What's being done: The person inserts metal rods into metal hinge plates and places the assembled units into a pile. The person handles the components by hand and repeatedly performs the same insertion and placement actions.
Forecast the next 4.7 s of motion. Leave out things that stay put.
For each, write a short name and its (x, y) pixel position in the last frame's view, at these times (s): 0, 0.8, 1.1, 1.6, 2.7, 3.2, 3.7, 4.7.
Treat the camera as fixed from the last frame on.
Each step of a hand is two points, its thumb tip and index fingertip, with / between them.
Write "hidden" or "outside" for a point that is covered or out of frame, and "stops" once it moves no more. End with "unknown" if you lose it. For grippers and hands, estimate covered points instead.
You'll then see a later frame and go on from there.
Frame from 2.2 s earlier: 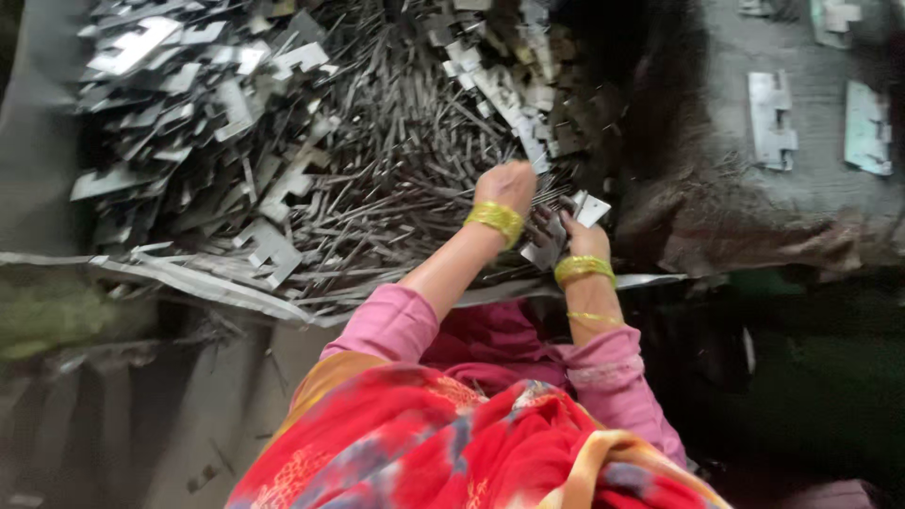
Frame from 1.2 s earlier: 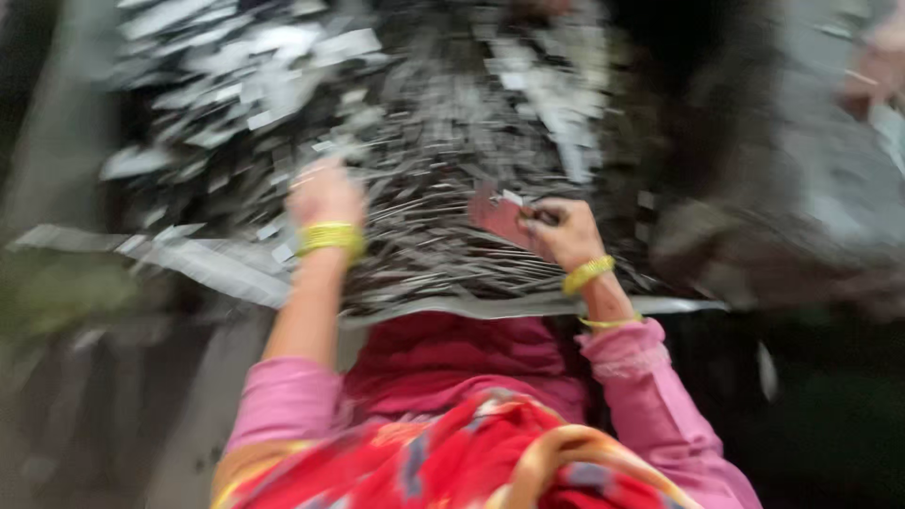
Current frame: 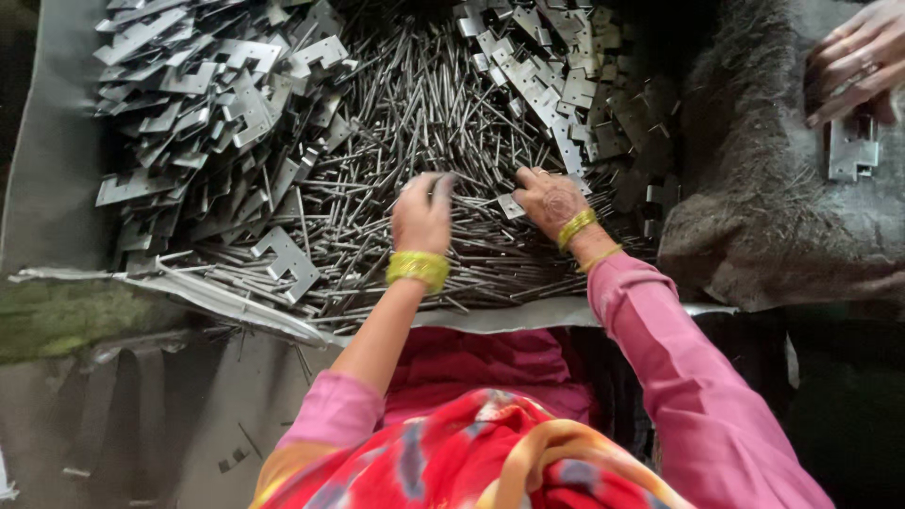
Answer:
notched steel hinge plate: (534, 198) (610, 185) (583, 178) (526, 261) (888, 88) (857, 114) stops
notched steel hinge plate: hidden (563, 101) (470, 151) (534, 179) (896, 85) (863, 111) stops
thin metal rod: hidden (598, 185) (568, 184) (521, 256) hidden hidden hidden hidden
notched steel hinge plate: (286, 263) (286, 263) (286, 263) (286, 263) (286, 263) (327, 268) (570, 199) (758, 235)
left hand: (448, 179)/(450, 178) (525, 117)/(524, 117) (460, 162)/(462, 152) (531, 199)/(543, 152) (335, 284)/(319, 272) (361, 264)/(347, 249) (473, 304)/(476, 278) (617, 137)/(607, 125)
right hand: (528, 198)/(527, 198) (610, 169)/(607, 159) (577, 165)/(570, 152) (551, 211)/(514, 201) (829, 121)/(887, 116) (564, 199)/(557, 187) (561, 169)/(549, 168) (701, 250)/(710, 238)

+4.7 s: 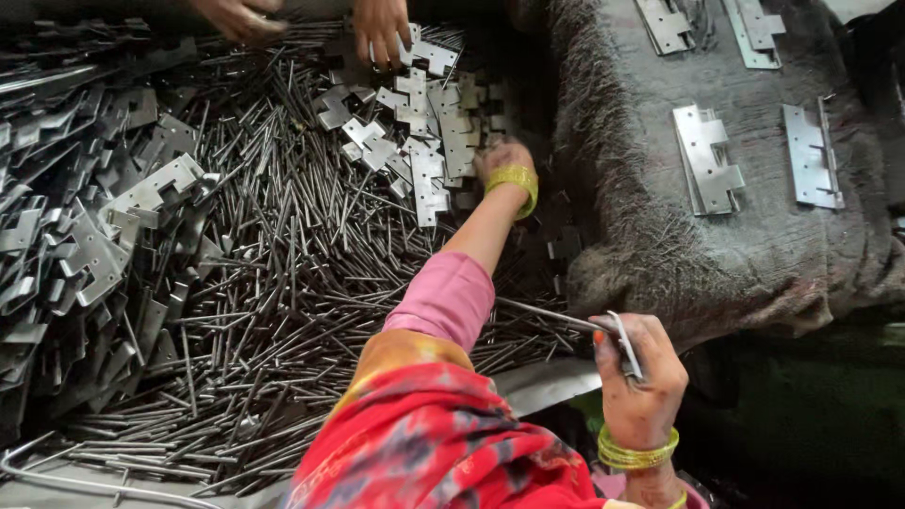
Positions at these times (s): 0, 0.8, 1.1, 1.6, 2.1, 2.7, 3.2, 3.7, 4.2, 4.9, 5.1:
notched steel hinge plate: (624, 346) (522, 424) (467, 446) (478, 426) (485, 414) (412, 425) outside (729, 198) (760, 266) stops
thin metal rod: (552, 314) (532, 371) (481, 375) (487, 362) (490, 355) (422, 326) (396, 397) hidden hidden hidden hidden
bunch of steel hinge plates: (492, 146) (377, 323) (351, 366) stops
notched steel hinge plate: hidden hidden hidden hidden (337, 457) (345, 480) outside (725, 189) (764, 259) stops
notched steel hinge plate: hidden hidden hidden hidden hidden hidden hidden hidden (199, 363) (477, 246) (500, 259)
notched steel hinge plate: hidden hidden hidden hidden hidden hidden hidden hidden (375, 303) (375, 303) (393, 261)
left hand: (530, 175)/(519, 164) (372, 293)/(331, 278) (327, 327)/(298, 295) (358, 330)/(357, 312) (344, 377)/(348, 353) (412, 357)/(379, 337) (335, 370)/(337, 345) (134, 240)/(140, 252) (211, 343)/(212, 337) (381, 345)/(385, 328) (401, 280)/(404, 270)
right hand: (596, 332)/(601, 318) (548, 339)/(536, 326) (493, 346)/(478, 331) (493, 342)/(484, 322) (500, 337)/(485, 319) (442, 334)/(430, 309) (421, 423)/(409, 398) (715, 202)/(746, 183) (538, 261)/(523, 260) (490, 245)/(486, 243) (494, 256)/(489, 257)

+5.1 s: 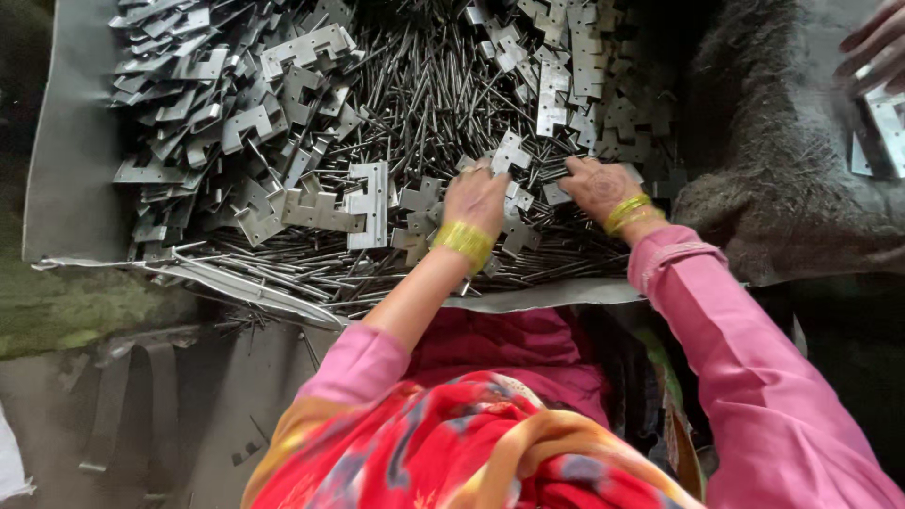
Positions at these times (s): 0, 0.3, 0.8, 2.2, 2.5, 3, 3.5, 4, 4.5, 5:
notched steel hinge plate: (591, 184) (668, 185) (573, 240) (839, 150) (839, 150) (839, 150) (839, 150) (839, 150) (839, 150) hidden
notched steel hinge plate: (506, 156) (520, 151) (561, 193) (845, 148) (845, 148) (845, 148) (845, 148) (845, 148) (845, 148) hidden
thin metal rod: hidden (628, 205) (562, 234) hidden hidden hidden hidden hidden hidden hidden
notched steel hinge plate: (369, 205) (369, 205) (369, 205) (479, 230) (557, 168) (605, 173) (562, 240) (525, 250) (713, 139) (852, 132)
notched steel hinge plate: hidden hidden hidden hidden hidden (483, 181) (564, 245) (519, 249) (706, 132) (841, 125)
notched steel hinge plate: (320, 211) (320, 211) (320, 211) (320, 211) (320, 211) (320, 211) (320, 211) (320, 211) (336, 199) (430, 164)
left hand: (494, 193)/(498, 185) (507, 191)/(509, 175) (517, 179)/(517, 159) (487, 262)/(460, 210) (446, 234)/(431, 209) (474, 172)/(474, 170) (555, 284)/(560, 265) (505, 265)/(503, 244) (338, 212)/(340, 208) (416, 176)/(407, 156)
right hand: (581, 187)/(575, 188) (652, 159)/(642, 165) (608, 209)/(581, 203) (520, 204)/(509, 204) (552, 183)/(559, 179) (600, 177)/(605, 177) (597, 205)/(556, 207) (523, 237)/(541, 194) (720, 178)/(740, 161) (825, 115)/(856, 120)

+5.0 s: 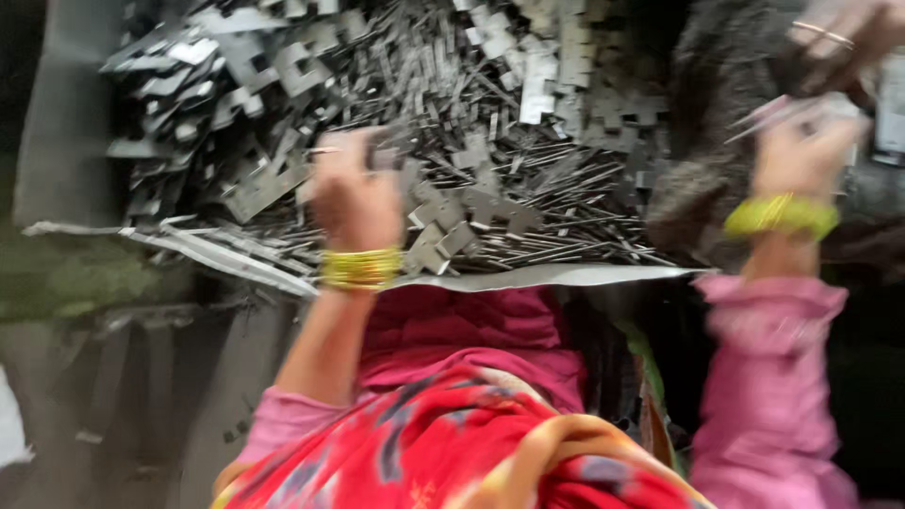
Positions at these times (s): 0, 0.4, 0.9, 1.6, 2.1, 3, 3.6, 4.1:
notched steel hinge plate: (385, 146) (539, 178) (511, 152) (567, 182) (509, 239) (456, 248) (721, 107) (771, 104)
thin metal rod: hidden hidden hidden (563, 197) (512, 239) (460, 218) hidden hidden
notched steel hinge plate: hidden hidden hidden hidden (400, 237) (451, 239) (716, 99) (776, 99)
notched steel hinge plate: hidden hidden hidden hidden hidden hidden (261, 195) (470, 231)
left hand: (384, 164)/(374, 144) (433, 240)/(430, 227) (456, 212)/(464, 196) (427, 259)/(426, 248) (420, 255)/(416, 234) (455, 248)/(446, 229) (269, 209)/(256, 188) (445, 221)/(432, 199)
right hand: (778, 105)/(809, 110) (542, 151)/(530, 145) (523, 163)/(519, 159) (584, 150)/(573, 153) (518, 220)/(510, 205) (478, 214)/(488, 188) (710, 126)/(750, 111) (508, 194)/(489, 198)

